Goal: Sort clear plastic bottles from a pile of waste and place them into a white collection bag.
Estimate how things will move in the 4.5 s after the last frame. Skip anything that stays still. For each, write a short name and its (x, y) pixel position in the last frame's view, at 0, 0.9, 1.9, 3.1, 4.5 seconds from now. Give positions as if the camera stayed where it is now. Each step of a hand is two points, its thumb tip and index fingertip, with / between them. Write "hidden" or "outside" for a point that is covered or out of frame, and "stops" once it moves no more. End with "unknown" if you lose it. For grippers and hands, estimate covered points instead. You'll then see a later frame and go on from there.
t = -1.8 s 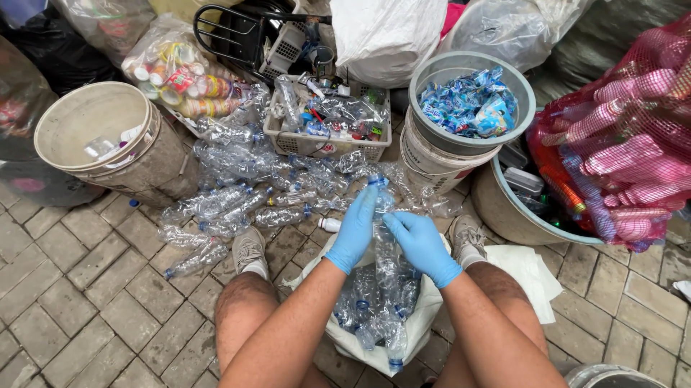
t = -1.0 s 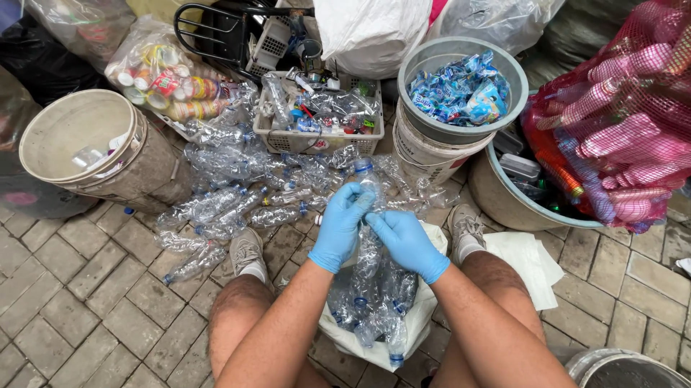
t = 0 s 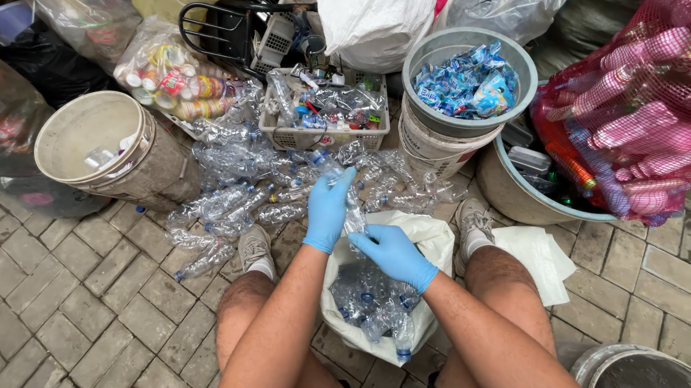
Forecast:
clear plastic bottle with blue neck ring: (348, 205) (385, 198) (386, 208) (364, 221) (377, 236)
left hand: (356, 169)/(348, 173) (389, 201)/(392, 199) (382, 206)/(383, 213) (370, 186)/(377, 181) (357, 194)/(362, 185)
right hand: (354, 237)/(366, 252) (381, 202)/(388, 216) (393, 202)/(392, 190) (355, 245)/(360, 198) (370, 201)/(367, 215)

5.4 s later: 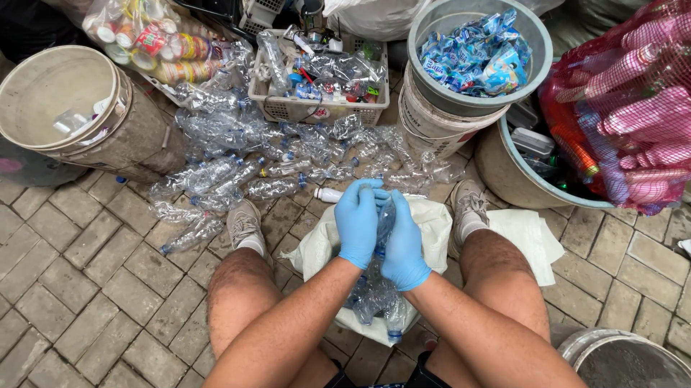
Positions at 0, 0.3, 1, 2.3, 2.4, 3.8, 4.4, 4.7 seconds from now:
clear plastic bottle with blue neck ring: (384, 223) (381, 220) (385, 224) (392, 181) (391, 181) (385, 188) (376, 195) (385, 208)
left hand: (369, 186)/(382, 183) (366, 170)/(384, 171) (378, 177)/(383, 207) (389, 179)/(383, 177) (389, 181)/(382, 178) (400, 188)/(397, 175) (376, 163)/(382, 167) (381, 178)/(394, 163)
right hand: (393, 198)/(379, 198) (387, 179)/(371, 194) (383, 176)/(370, 198) (396, 176)/(386, 176) (387, 180)/(378, 174) (387, 187)/(378, 189) (382, 191)/(379, 202) (386, 184)/(381, 197)

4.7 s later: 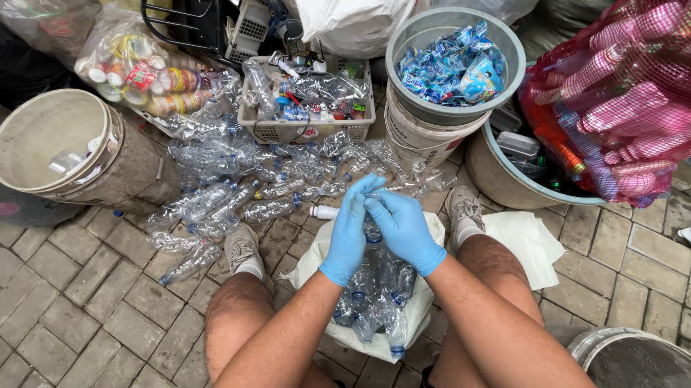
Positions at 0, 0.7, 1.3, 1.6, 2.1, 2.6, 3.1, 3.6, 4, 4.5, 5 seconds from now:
clear plastic bottle with blue neck ring: (373, 220) (378, 218) (395, 221) (396, 219) (395, 274) stops
white collection sack: (374, 291) (374, 291) (374, 291) (374, 291) (374, 291) (361, 287) (355, 291) stops
left hand: (360, 192)/(374, 176) (368, 199)/(385, 184) (380, 198)/(374, 219) (373, 198)/(367, 215) (334, 184)/(327, 199) (338, 187)/(334, 193) (352, 202)/(361, 200) (361, 216)/(367, 213) (375, 221)/(376, 214) (377, 217)/(371, 212) (372, 208)/(379, 222)
right hand: (367, 197)/(364, 211) (384, 199)/(377, 213) (390, 191)/(382, 211) (384, 189)/(375, 209) (356, 254)/(362, 260) (358, 230)/(357, 244) (364, 220)/(353, 214) (365, 225)/(350, 223) (366, 225)/(350, 215) (364, 233)/(349, 226) (377, 216)/(352, 235)

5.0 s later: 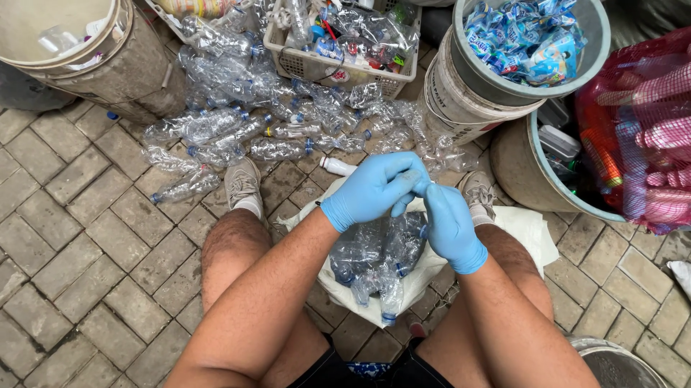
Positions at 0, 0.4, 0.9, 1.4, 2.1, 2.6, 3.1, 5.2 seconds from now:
white collection sack: (378, 254) (378, 254) (378, 254) (383, 264) (381, 262) (379, 253) (365, 256) (346, 247)
red mesh bag of pink bottles: (637, 136) (637, 136) (637, 136) (637, 136) (637, 136) (637, 136) (637, 136) outside
left hand: (419, 172)/(424, 190) (412, 165)/(424, 177) (400, 160)/(416, 167) (386, 207)/(363, 192) (288, 208)/(283, 175) (322, 222)/(312, 205) (269, 250)/(281, 214) (304, 217)/(314, 212)
right hand: (427, 183)/(390, 197) (421, 192)/(389, 183) (406, 208)/(388, 168) (417, 199)/(422, 180) (497, 211)/(500, 203) (453, 250)/(455, 243) (448, 233)/(447, 224) outside

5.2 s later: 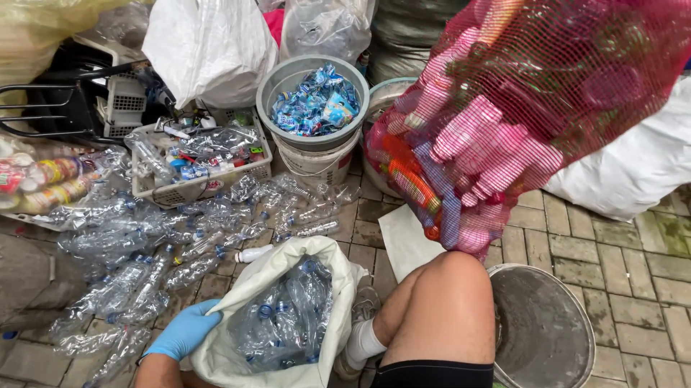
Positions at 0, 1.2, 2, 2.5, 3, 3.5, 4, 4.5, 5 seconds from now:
white collection sack: (279, 317) (378, 270) (378, 270) (378, 270) (378, 270) (378, 270) (378, 270) (287, 306) (301, 328)
red mesh bag of pink bottles: (518, 113) (564, 102) (475, 73) (528, 54) (539, 55) (547, 60) (523, 79) (379, 116) (379, 116)
left hand: (219, 316)/(229, 306) (510, 173)/(434, 168) (469, 81)/(428, 61) (496, 35)/(498, 17) outside/(562, 8) outside/(539, 10) (336, 122)/(338, 117) (245, 255)/(253, 249) (239, 262)/(240, 262)
right hand: (510, 0)/(528, 2) (534, 78)/(544, 72) unknown

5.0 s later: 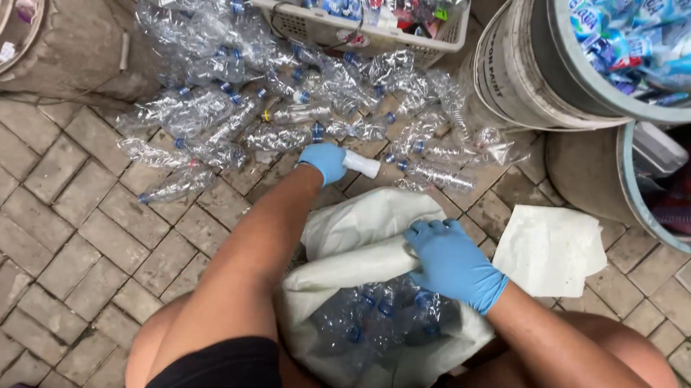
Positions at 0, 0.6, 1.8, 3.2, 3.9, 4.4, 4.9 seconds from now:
white collection sack: (378, 291) (394, 269) hidden (418, 265) stops
red mesh bag of pink bottles: (672, 183) (672, 183) outside outside outside stops
clear bottle with yellow cap: (297, 113) (297, 113) (297, 113) (297, 113) (297, 113) (307, 105) (323, 112)
right hand: (413, 275)/(411, 242) (425, 270)/(422, 227) outside unknown

